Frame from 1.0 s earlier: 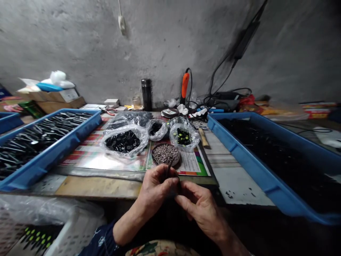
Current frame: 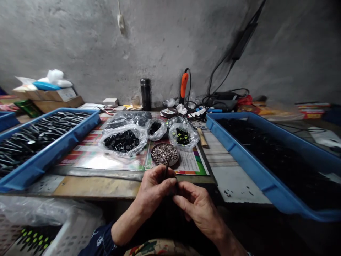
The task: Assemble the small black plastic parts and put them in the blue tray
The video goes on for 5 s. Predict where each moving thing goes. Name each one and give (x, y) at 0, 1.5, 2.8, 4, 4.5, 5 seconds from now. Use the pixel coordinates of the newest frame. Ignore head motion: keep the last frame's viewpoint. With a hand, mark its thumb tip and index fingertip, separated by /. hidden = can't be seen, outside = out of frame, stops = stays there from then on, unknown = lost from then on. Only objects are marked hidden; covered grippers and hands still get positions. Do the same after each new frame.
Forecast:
long black plastic clip body: (176, 185) (176, 186) (177, 183) (176, 192) (172, 192) (164, 185)
left hand: (180, 179)/(174, 178) (171, 174)/(167, 177) (183, 188)/(185, 195) unknown
right hand: (172, 196)/(171, 197) (173, 192)/(171, 189) (177, 190)/(173, 180) (173, 186)/(173, 188) (172, 186)/(175, 190) (164, 180)/(168, 187)

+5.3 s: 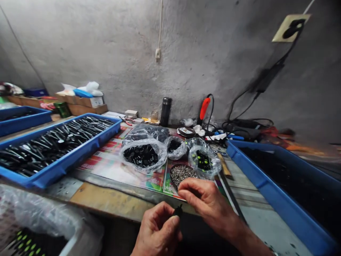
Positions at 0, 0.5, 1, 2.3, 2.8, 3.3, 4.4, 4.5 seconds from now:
long black plastic clip body: (177, 213) (154, 202) (152, 200) (172, 204) hidden hidden (219, 241) (220, 243)
small black plastic cap: hidden hidden hidden hidden hidden (228, 226) (223, 232) (224, 235)
left hand: (182, 214)/(176, 222) (157, 200)/(156, 210) (153, 198)/(155, 210) unknown
right hand: (180, 189)/(180, 199) (153, 160)/(152, 163) (150, 161)/(150, 163) (178, 222)/(171, 207) unknown

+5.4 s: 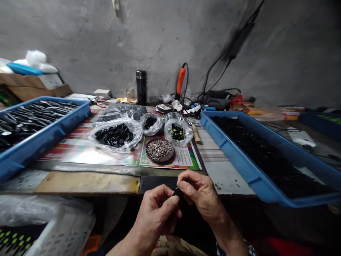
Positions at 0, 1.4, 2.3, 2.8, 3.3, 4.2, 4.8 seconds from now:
long black plastic clip body: (176, 192) (149, 170) (149, 170) (154, 171) (156, 174) (162, 174) (165, 180)
left hand: (184, 193)/(173, 201) (150, 172)/(146, 180) (151, 171)/(146, 178) (157, 173)/(152, 180) (159, 177)/(157, 183) (163, 179)/(162, 189) (167, 185)/(164, 196)
right hand: (178, 181)/(179, 188) (165, 162)/(160, 159) (165, 159)/(164, 163) (161, 171)/(160, 179) (163, 174)/(161, 182) (160, 174)/(161, 180) (163, 179)/(164, 182)

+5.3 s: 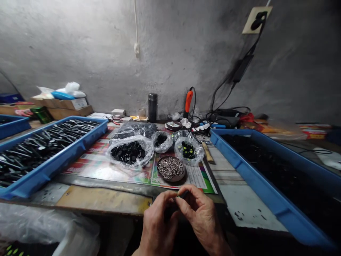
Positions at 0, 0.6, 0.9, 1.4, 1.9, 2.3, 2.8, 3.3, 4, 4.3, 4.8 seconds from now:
long black plastic clip body: (175, 199) (174, 189) (170, 190) (166, 188) (164, 184) (165, 186) (174, 193) (177, 197) (178, 199) (178, 200) (178, 202)
small black and green plastic insert: hidden hidden hidden hidden hidden (187, 149) (183, 191) (180, 197) hidden hidden hidden
left hand: (175, 211)/(178, 196) (169, 200)/(175, 190) (170, 196)/(173, 190) (167, 191)/(169, 192) (164, 185)/(164, 188) (165, 187)/(165, 188) (173, 195)/(170, 196) (178, 201)/(175, 201) (178, 203)/(177, 203) (179, 203)/(177, 203) (178, 206)/(176, 207)
right hand: (176, 197)/(177, 196) (173, 184)/(174, 192) (169, 180)/(173, 191) (193, 152)/(190, 155) (184, 149)/(186, 149) (187, 149)/(189, 151) (184, 191)/(184, 190) (180, 200)/(182, 202) (179, 200)/(182, 201) (178, 201)/(181, 203) (179, 201)/(187, 198)

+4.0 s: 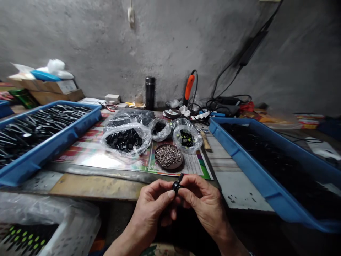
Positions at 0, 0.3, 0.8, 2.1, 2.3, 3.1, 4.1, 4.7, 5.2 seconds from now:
left hand: (177, 190)/(176, 189) (178, 190)/(175, 190) (177, 193)/(174, 193) (183, 198)/(179, 197) (179, 193)/(175, 194) (173, 191)/(173, 190) (172, 195)/(172, 192) stops
right hand: (177, 187)/(181, 188) (176, 188)/(180, 190) (177, 189)/(186, 185) (182, 191)/(190, 188) (183, 190)/(182, 194) (178, 191)/(178, 189) (176, 194)/(178, 188) (176, 194)/(178, 187) (174, 192)/(177, 188)

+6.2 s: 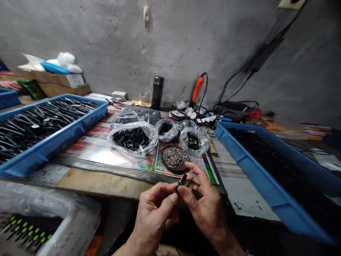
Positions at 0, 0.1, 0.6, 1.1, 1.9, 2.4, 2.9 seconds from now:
right hand: (183, 183)/(187, 165) (185, 179)/(188, 163) (181, 180)/(184, 162) (180, 182)/(183, 162) (181, 188)/(180, 195) (177, 184)/(178, 196) (178, 188)/(178, 198)

